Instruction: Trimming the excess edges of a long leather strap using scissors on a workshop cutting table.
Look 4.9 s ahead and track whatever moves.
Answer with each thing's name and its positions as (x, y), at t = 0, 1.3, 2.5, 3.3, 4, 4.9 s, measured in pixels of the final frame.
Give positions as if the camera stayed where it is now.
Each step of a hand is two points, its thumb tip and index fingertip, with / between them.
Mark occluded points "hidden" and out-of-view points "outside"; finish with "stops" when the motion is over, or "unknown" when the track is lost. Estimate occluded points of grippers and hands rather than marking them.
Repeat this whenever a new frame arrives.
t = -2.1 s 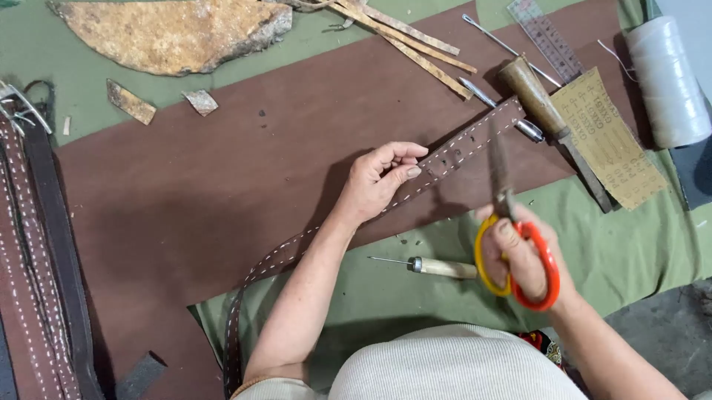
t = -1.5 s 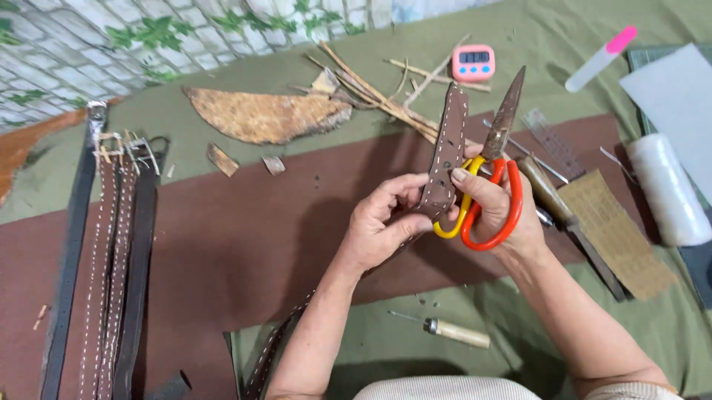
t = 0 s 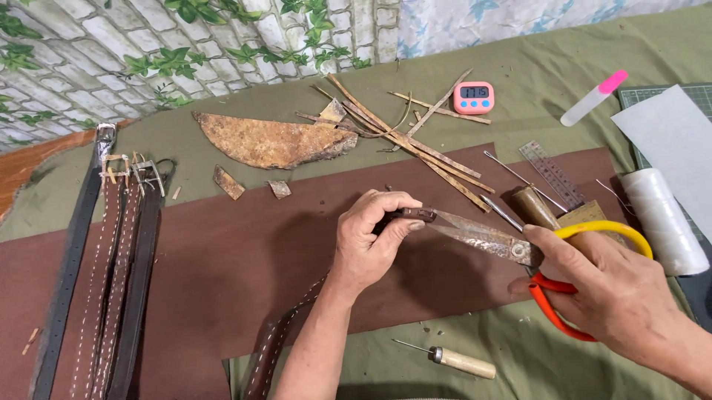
scissors with red and yellow handles: (532, 256) (547, 262) (529, 299) (489, 331) (482, 333) (489, 311)
long brown leather strap with white stitching: (400, 216) (408, 232) (410, 233) (418, 226) stops
left hand: (417, 218)/(414, 206) (425, 238)/(423, 228) (426, 245)/(422, 228) (412, 224)/(408, 227) (409, 224)/(408, 228) (405, 220)/(411, 227)
right hand: (552, 271)/(535, 229) (555, 293)/(554, 237) (519, 314)/(497, 311) (503, 344)/(459, 349) (495, 345)/(451, 348) (511, 313)/(470, 338)

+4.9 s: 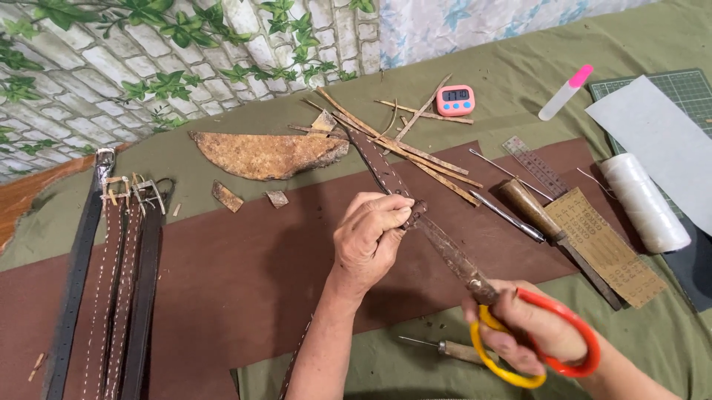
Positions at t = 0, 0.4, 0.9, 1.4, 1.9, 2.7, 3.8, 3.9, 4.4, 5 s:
scissors with red and yellow handles: (485, 293) (482, 301) (483, 300) (481, 301) (483, 304) (525, 293) (483, 302) (486, 303) (486, 299) (473, 299)
long brown leather strap with white stitching: (409, 213) (410, 209) (409, 209) (408, 209) (406, 215) (420, 225) (417, 223) (419, 222) (427, 216) (424, 217)
left hand: (399, 213)/(404, 218) (400, 213)/(403, 211) (399, 214)/(399, 214) (399, 212)/(398, 213) (398, 217)/(397, 225) (406, 225)/(414, 233) (404, 230)/(408, 228) (407, 234)/(409, 227) (431, 232)/(414, 214) (411, 218)/(412, 211)
right hand: (505, 293)/(469, 322) (498, 303)/(457, 321) (494, 306)/(459, 319) (492, 308)/(456, 319) (501, 304)/(461, 332) (510, 304)/(525, 330) (464, 313)/(474, 332) (490, 317)/(476, 338) (468, 307)/(470, 311) (457, 310)/(450, 310)

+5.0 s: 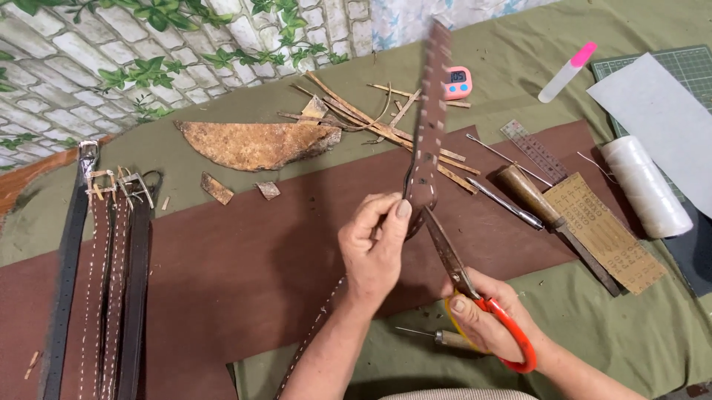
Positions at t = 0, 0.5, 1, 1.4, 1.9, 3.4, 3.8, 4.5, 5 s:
scissors with red and yellow handles: (468, 289) (456, 289) (454, 279) (448, 274) (444, 278) (474, 284) (474, 281) (479, 285) (486, 282)
left hand: (403, 208)/(404, 200) (398, 205)/(401, 214) (393, 202)/(395, 212) (405, 205)/(414, 210) (417, 206)/(414, 205) (415, 217)/(411, 197) (416, 216)/(393, 174) (418, 220)/(403, 181) (416, 215)/(401, 178)
right hand: (452, 301)/(445, 301) (441, 300)/(436, 298) (431, 285)/(440, 289) (427, 281)/(442, 288) (424, 280)/(444, 286) (473, 300)/(463, 313) (455, 295)/(458, 288) (487, 295)/(464, 314) (490, 301)/(460, 297)

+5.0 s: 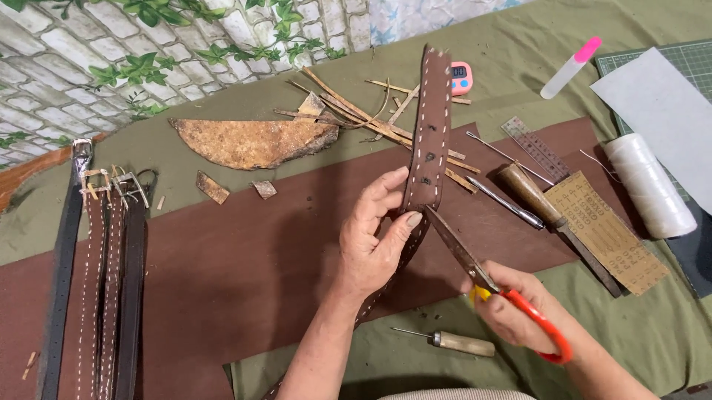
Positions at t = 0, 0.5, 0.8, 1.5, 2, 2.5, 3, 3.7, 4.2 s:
scissors with red and yellow handles: (487, 283) (489, 284) (498, 285) (509, 289) (498, 292) (516, 297) (518, 299) (529, 295) (529, 293)
long brown leather strap with white stitching: (418, 209) (415, 210) (422, 212) (422, 221) (417, 226) (422, 228) (425, 230) (421, 237) (425, 237)
left hand: (416, 216)/(400, 177) (411, 213)/(407, 185) (420, 217)/(420, 190) (418, 228)/(423, 206) (417, 232)/(425, 210) (420, 236)/(425, 203) (421, 236)/(421, 197) (411, 244)/(434, 204) (417, 245)/(443, 211)
right hand: (492, 303)/(461, 298) (502, 311)/(470, 300) (510, 308)/(478, 300) (497, 310)/(530, 309) (500, 307)/(479, 310) (518, 315)/(498, 307) (523, 317)/(495, 316) (515, 316)/(552, 317) (511, 311)/(537, 312)

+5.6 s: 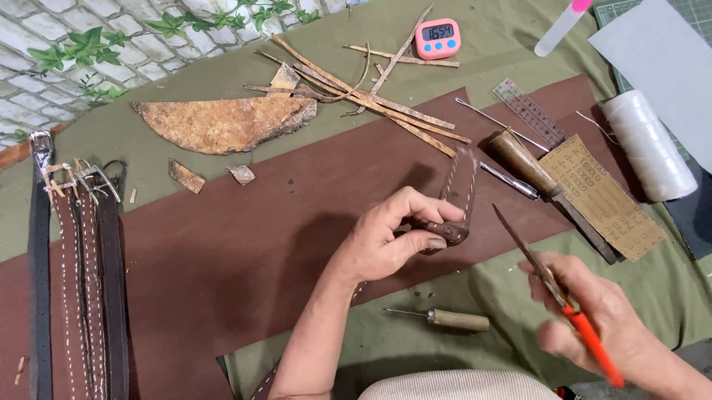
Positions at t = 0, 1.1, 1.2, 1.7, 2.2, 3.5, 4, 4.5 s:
scissors with red and yellow handles: (556, 294) (519, 255) (519, 257) (515, 256) (511, 255) (503, 254) (501, 249) (510, 266)
right hand: (548, 338)/(526, 268) (494, 309)/(518, 224) (496, 310)/(520, 228) (495, 310)/(520, 231) (493, 296)/(521, 235) (491, 283)/(515, 240) (492, 281)/(505, 231) (492, 295)/(489, 277)

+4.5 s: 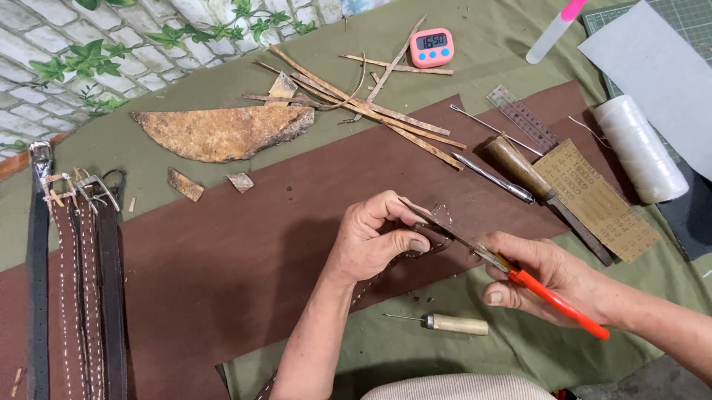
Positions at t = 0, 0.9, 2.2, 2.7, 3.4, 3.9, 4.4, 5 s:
scissors with red and yellow handles: (501, 264) (518, 203) (418, 204) (410, 205) (436, 206) (440, 209) (427, 207) (424, 210)
long brown leather strap with white stitching: (427, 233) (441, 225) (358, 138) (359, 141) (360, 132) (370, 133) (366, 146) (360, 152)
left hand: (426, 244)/(415, 227) (435, 240)/(424, 229) (344, 132)/(332, 124) (346, 139)/(336, 126) (353, 143)/(344, 129) (362, 144)/(358, 139) (350, 146)/(348, 139) (343, 150)/(343, 150)
right hand: (484, 294)/(480, 276) (489, 235)/(477, 197) (426, 214)/(402, 224) (418, 212)/(394, 221) (428, 219)/(417, 213) (421, 223)/(456, 225) (416, 223)/(410, 224) (421, 226)/(411, 232)

